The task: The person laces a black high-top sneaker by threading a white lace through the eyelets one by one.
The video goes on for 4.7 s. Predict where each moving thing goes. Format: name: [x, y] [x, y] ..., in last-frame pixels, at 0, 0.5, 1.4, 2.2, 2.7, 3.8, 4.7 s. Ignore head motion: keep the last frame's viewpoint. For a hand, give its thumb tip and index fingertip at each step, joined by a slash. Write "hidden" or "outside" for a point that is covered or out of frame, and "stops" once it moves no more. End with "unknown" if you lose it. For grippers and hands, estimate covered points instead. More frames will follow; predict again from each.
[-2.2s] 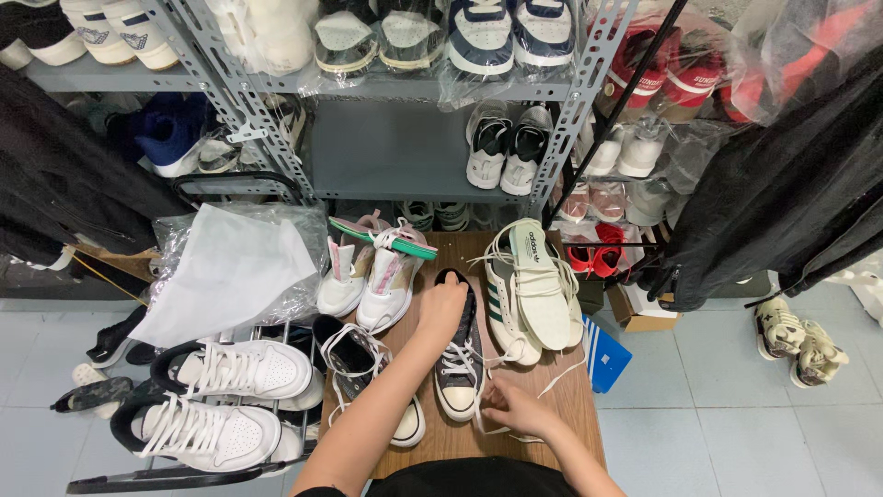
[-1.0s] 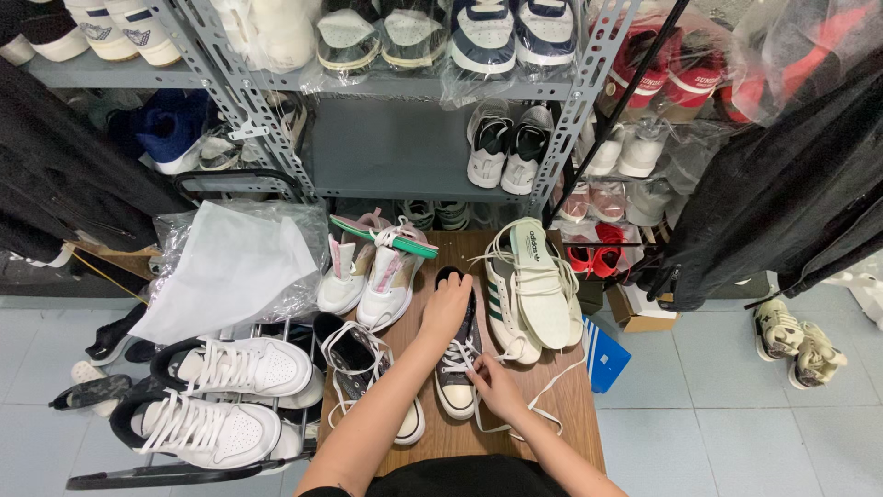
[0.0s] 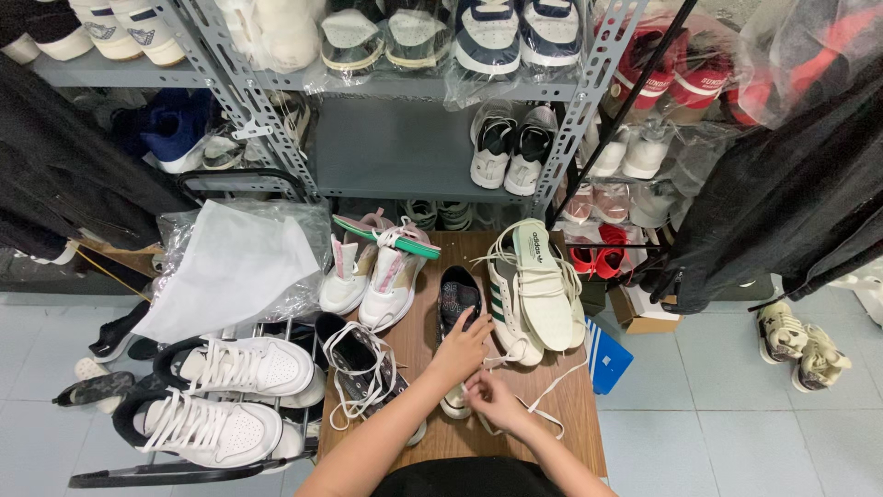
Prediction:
white shoelace: [476, 377] [453, 351] [490, 350] [470, 353] [450, 367] [439, 353] [477, 338]
left hand: [480, 354]/[478, 348] [385, 318]/[381, 311] [476, 370]/[477, 347] [436, 347]/[436, 359] [381, 372]/[391, 382] [342, 386]/[339, 393] [463, 340]/[465, 337]
right hand: [466, 398]/[468, 391] [486, 402]/[486, 414] [570, 358]/[578, 372] [531, 347]/[540, 357] [511, 341]/[510, 338] [491, 330]/[495, 331] [489, 327]/[495, 327]

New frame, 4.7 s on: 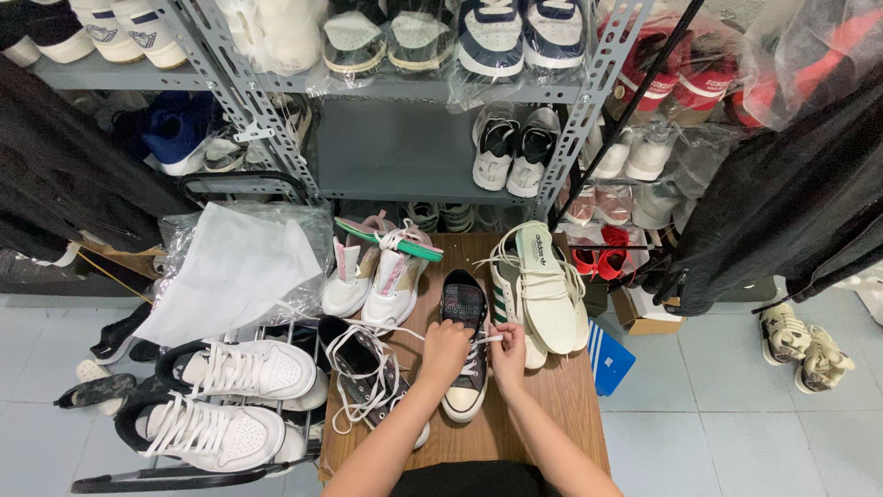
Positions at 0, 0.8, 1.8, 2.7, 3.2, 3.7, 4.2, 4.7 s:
white shoelace: [480, 341] [480, 342] [428, 333] [455, 334] [475, 336] [454, 339] [428, 329] [410, 328]
left hand: [466, 344]/[468, 340] [473, 337]/[467, 340] [179, 335]/[180, 334] [263, 325]/[266, 305] [429, 352]/[432, 338] [392, 302]/[394, 292] [291, 275]/[290, 263] [255, 278]/[251, 261]
right hand: [492, 330]/[498, 329] [488, 334]/[493, 324] [488, 339]/[491, 331] [480, 317]/[481, 314] [615, 263]/[593, 271] [580, 369]/[573, 341] [468, 356]/[464, 332] [458, 350]/[465, 345]

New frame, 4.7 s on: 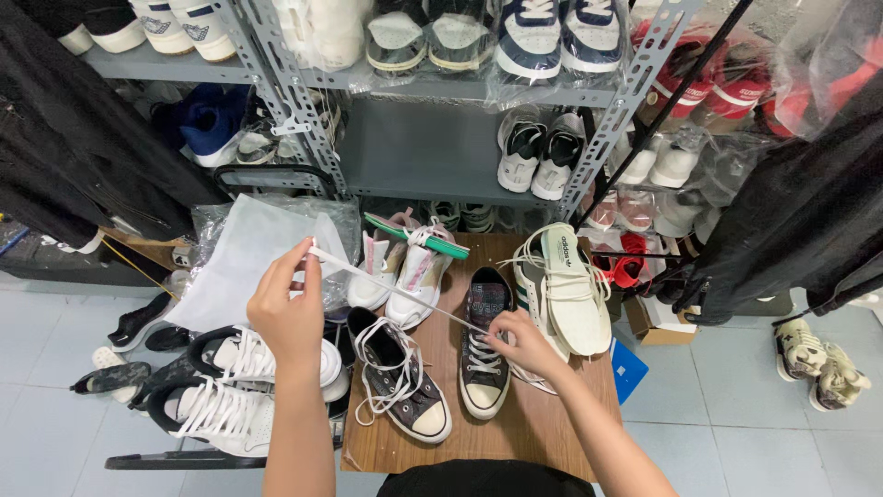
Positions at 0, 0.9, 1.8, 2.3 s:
white shoelace: [448, 316] [456, 326] [454, 346] [458, 345]
left hand: [311, 256]/[309, 239] [402, 283]/[403, 268] [452, 325]/[452, 321] [456, 328]/[460, 323]
right hand: [487, 342]/[494, 338] [510, 380]/[500, 368] [445, 374]/[446, 363] [468, 329]/[468, 322]

